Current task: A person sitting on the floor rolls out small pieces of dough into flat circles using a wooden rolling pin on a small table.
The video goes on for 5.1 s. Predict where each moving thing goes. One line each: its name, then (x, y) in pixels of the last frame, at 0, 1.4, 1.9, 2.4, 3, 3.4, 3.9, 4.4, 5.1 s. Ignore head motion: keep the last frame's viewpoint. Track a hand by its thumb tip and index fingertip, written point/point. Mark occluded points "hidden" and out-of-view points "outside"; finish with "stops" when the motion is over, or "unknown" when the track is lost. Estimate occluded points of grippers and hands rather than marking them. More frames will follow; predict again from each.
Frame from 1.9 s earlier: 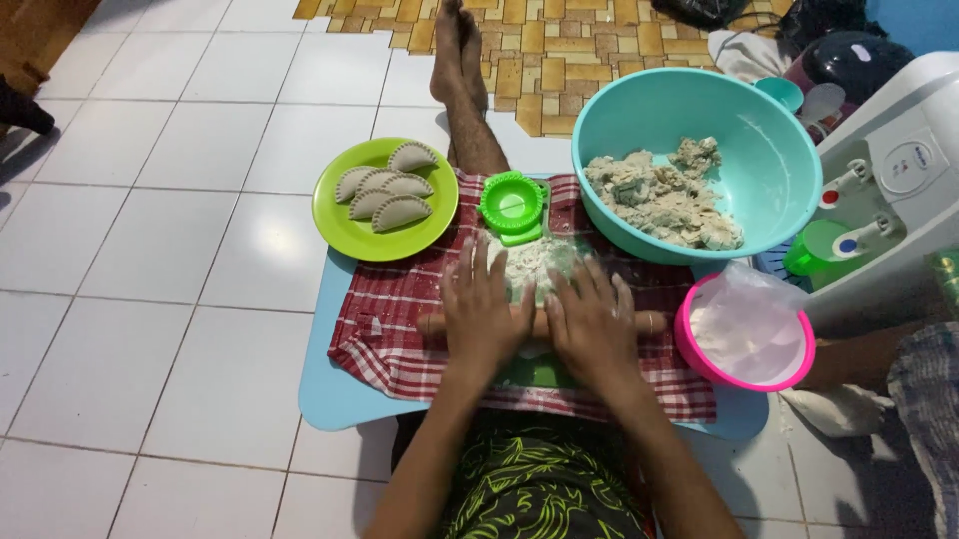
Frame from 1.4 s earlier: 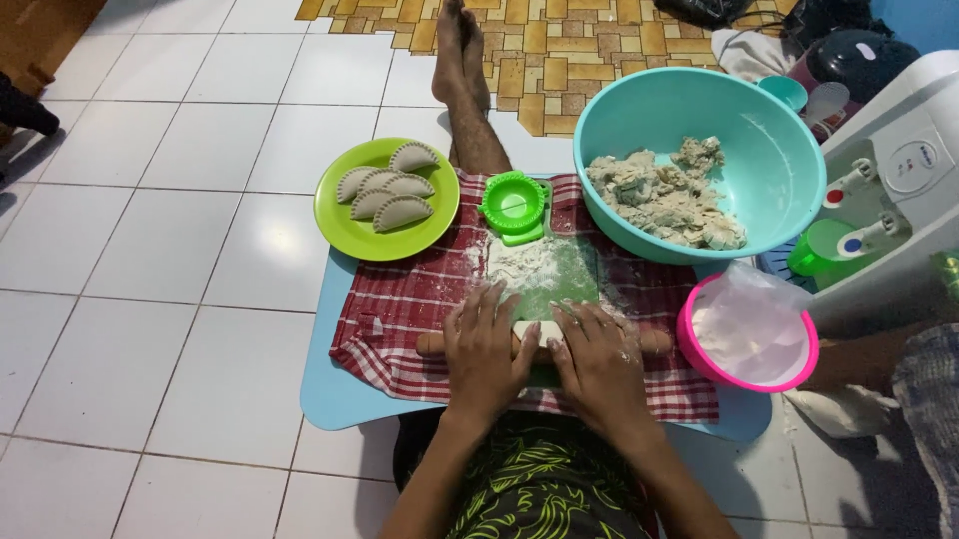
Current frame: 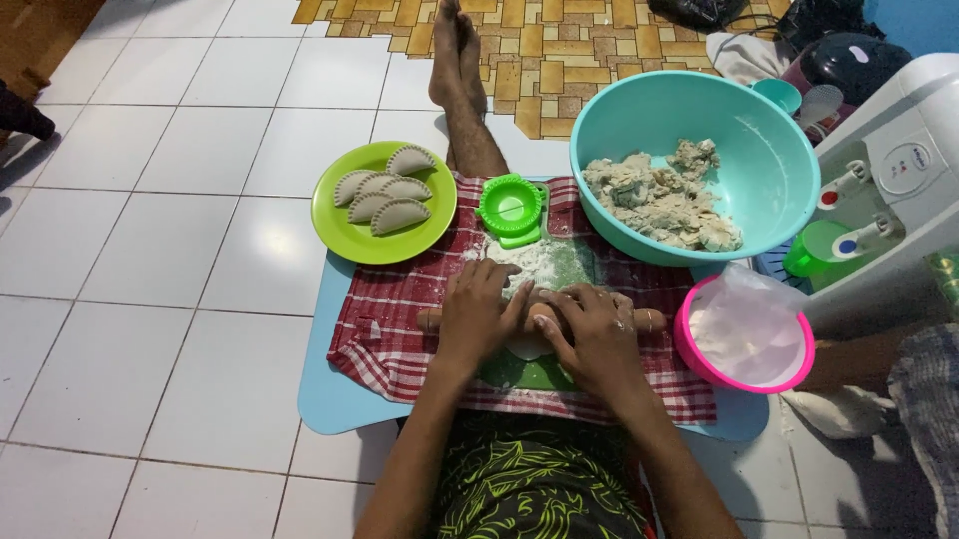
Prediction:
wooden rolling pin: (541, 320) (540, 283) (539, 329) (540, 348) (540, 350) (535, 343) (539, 307) (542, 323) (541, 318)
left hand: (525, 287)/(518, 271) (502, 244)/(484, 229) (507, 340)/(488, 307) (505, 370)/(489, 336) (489, 349)/(475, 335) (469, 330)/(463, 325) (520, 300)/(509, 289) (522, 334)/(510, 303) (498, 309)/(491, 297)
right hand: (541, 320)/(546, 298) (561, 244)/(559, 237) (556, 346)/(564, 307) (561, 372)/(571, 337) (553, 370)/(573, 324) (548, 356)/(571, 318) (533, 286)/(546, 263) (524, 352)/(520, 313) (528, 350)/(532, 306)

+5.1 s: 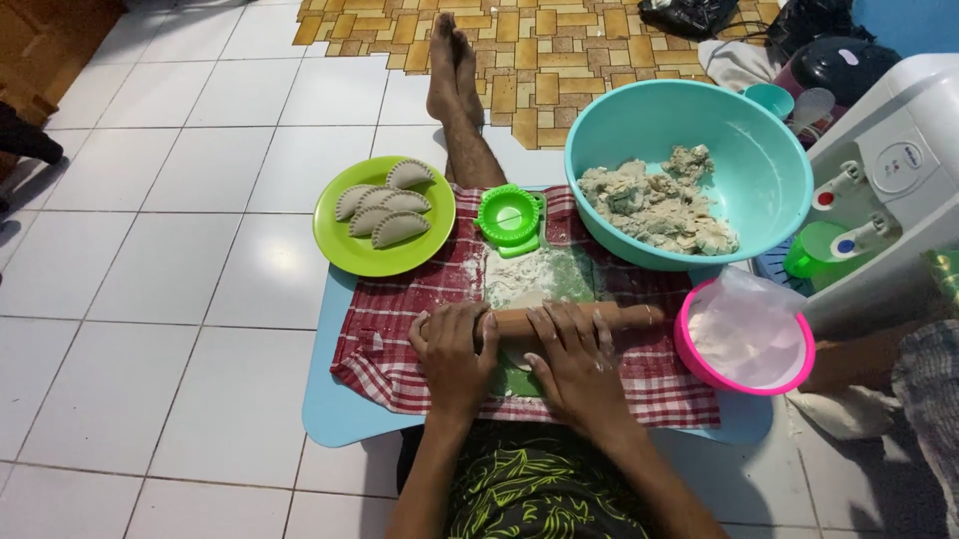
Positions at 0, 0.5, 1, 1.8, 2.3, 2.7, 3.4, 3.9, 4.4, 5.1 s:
wooden rolling pin: (538, 323) (528, 303) (537, 313) (543, 331) (541, 338) (542, 340) (541, 339) (542, 336) (535, 303) (520, 280)
left hand: (496, 315)/(488, 304) (510, 301)/(507, 287) (519, 310)/(510, 297) (529, 340)/(530, 316) (527, 349)/(523, 321) (521, 356)/(516, 322) (522, 354)/(517, 320) (531, 355)/(519, 318) (489, 321)/(479, 283) (499, 295)/(477, 261)
right hand: (526, 355)/(529, 311) (514, 305)/(525, 274) (542, 325)/(557, 291) (543, 344)/(550, 312) (543, 355)/(544, 321) (538, 356)/(556, 318) (542, 365)/(553, 313) (540, 362)/(552, 314) (573, 322)/(583, 280) (547, 293)/(558, 258)

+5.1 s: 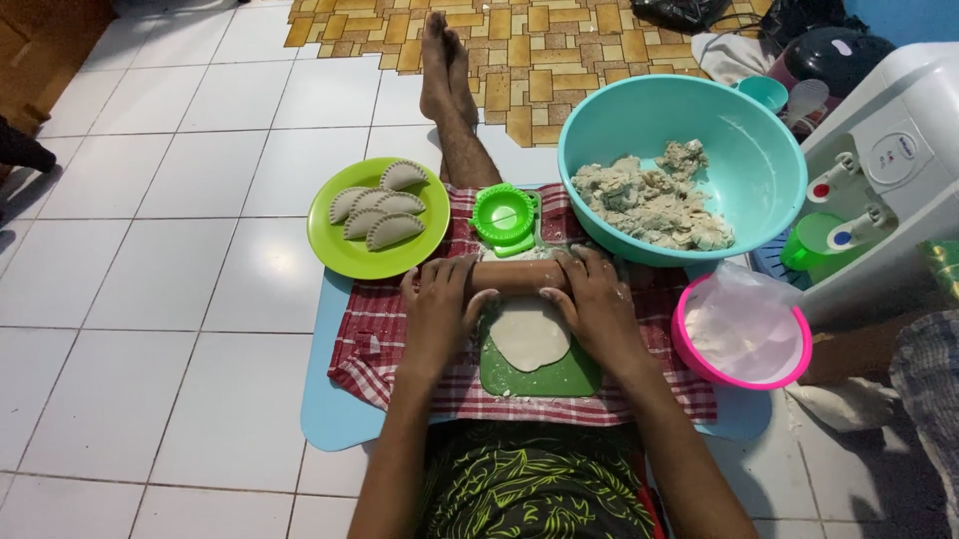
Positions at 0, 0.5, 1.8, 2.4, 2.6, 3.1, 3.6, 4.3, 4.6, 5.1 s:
wooden rolling pin: (518, 277) (519, 289) (521, 310) (523, 313) (523, 314) (526, 314) (528, 322) (529, 326) (531, 307) (534, 319)
left hand: (497, 292)/(475, 258) (492, 290)/(474, 273) (488, 323)/(469, 295) (490, 328)/(466, 301) (488, 326)/(468, 301) (491, 324)/(472, 299) (492, 330)/(470, 312) (492, 336)/(473, 314) (502, 304)/(490, 292) (508, 325)/(488, 303)
right hand: (545, 291)/(557, 255) (550, 297)/(558, 264) (555, 321)/(572, 283) (560, 326)/(581, 287) (561, 326)/(581, 286) (559, 327)/(580, 288) (565, 330)/(583, 297) (563, 338)/(577, 301) (559, 310)/(574, 285) (555, 325)/(573, 296)

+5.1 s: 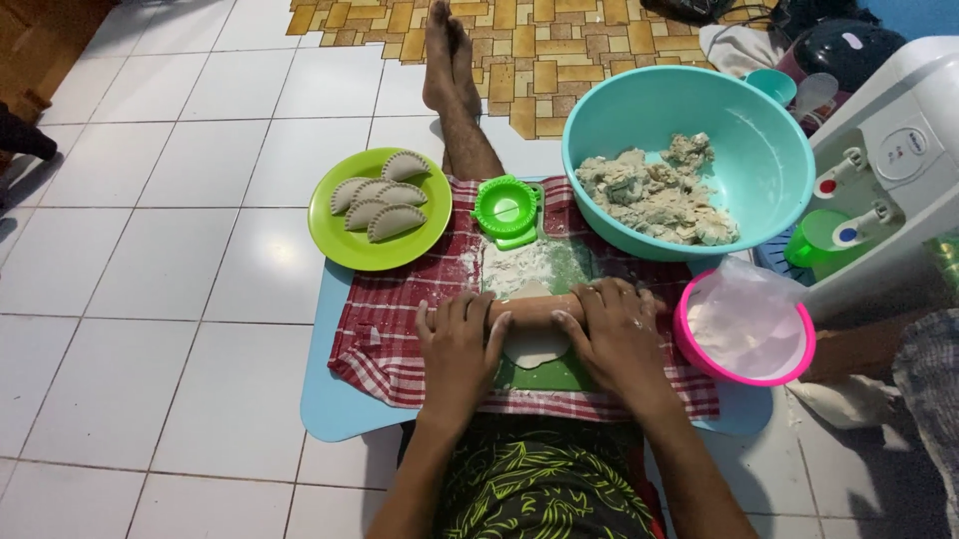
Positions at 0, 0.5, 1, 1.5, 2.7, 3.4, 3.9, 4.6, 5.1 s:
wooden rolling pin: (536, 313) (547, 329) (547, 336) (547, 344) (545, 343) (525, 296) (541, 342) (522, 280) (524, 275)
left hand: (510, 319)/(491, 296) (524, 341)/(512, 306) (523, 348)/(505, 320) (531, 362)/(505, 333) (520, 378)/(504, 333) (513, 301)/(497, 281) (518, 371)/(494, 328) (508, 294)/(489, 258) (507, 281)/(491, 254)
right hand: (558, 320)/(576, 290) (547, 343)/(561, 304) (561, 339)/(560, 312) (560, 361)/(572, 327) (558, 360)/(558, 321) (548, 301)/(546, 274) (559, 364)/(580, 342) (553, 266)/(559, 258) (556, 250)/(560, 245)

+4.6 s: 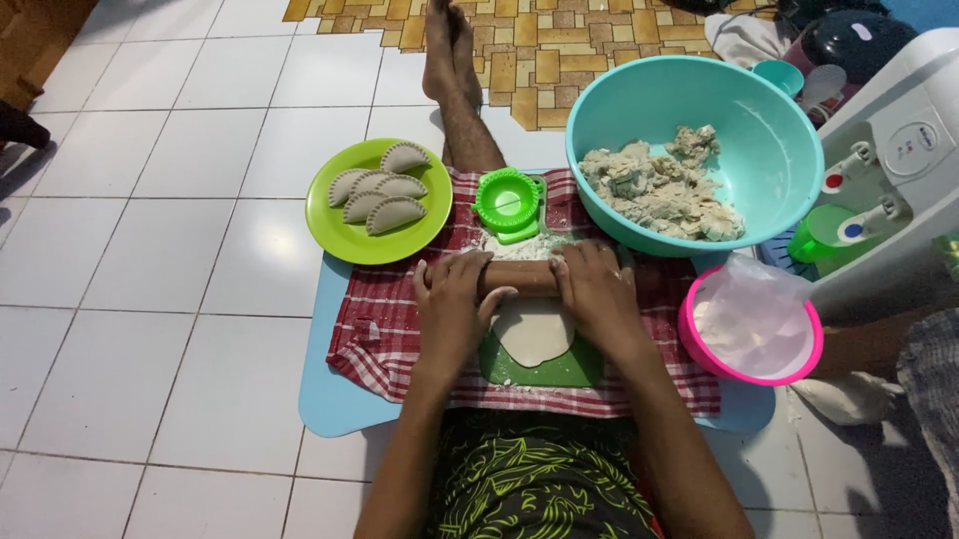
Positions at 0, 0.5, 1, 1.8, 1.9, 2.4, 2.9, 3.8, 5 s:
wooden rolling pin: (523, 279) (525, 274) (525, 278) (541, 344) (540, 347) (543, 369) (542, 368) (530, 294) (488, 282)
flattened piece of dough: (533, 326) (533, 326) (533, 326) (537, 339) (539, 342) (541, 365) (541, 365) (531, 327) (531, 327)
left hand: (508, 293)/(489, 256) (507, 280)/(491, 252) (510, 288)/(488, 259) (505, 363)/(488, 326) (503, 368)/(488, 329) (500, 398)/(486, 339) (492, 399)/(482, 335) (508, 314)/(499, 273) (463, 314)/(447, 271)
right hand: (554, 265)/(560, 256) (557, 248)/(561, 243) (558, 265)/(564, 254) (565, 368)/(573, 322) (568, 372)/(574, 326) (585, 405)/(581, 340) (590, 401)/(581, 337) (557, 285)/(565, 261) (588, 311)/(597, 286)

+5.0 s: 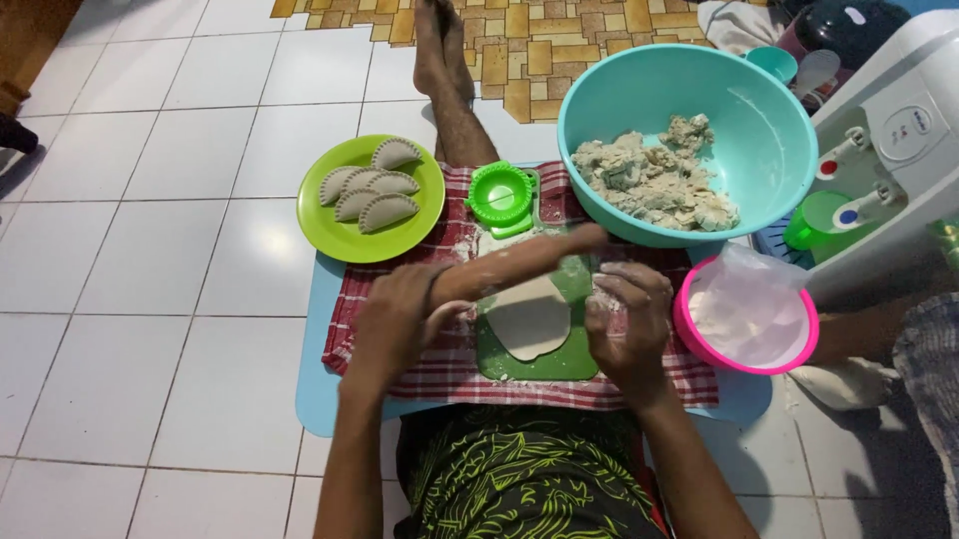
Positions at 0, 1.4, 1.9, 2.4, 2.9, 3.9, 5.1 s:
wooden rolling pin: (487, 274) (413, 317) stops
flattened piece of dough: (527, 316) (527, 304) (542, 290) (547, 296) (550, 326) stops
left hand: (461, 307)/(445, 264) (501, 344)/(467, 285) (529, 307)/(534, 302) (534, 293)/(531, 286) (541, 306)/(539, 310) (523, 294)/(523, 292) (547, 316)/(551, 307)
right hand: (588, 303)/(597, 277) (544, 343)/(542, 327) (549, 319)/(563, 284) (579, 308)/(578, 303) (568, 314)/(568, 308) (573, 306)/(570, 285) (580, 297)/(577, 287)

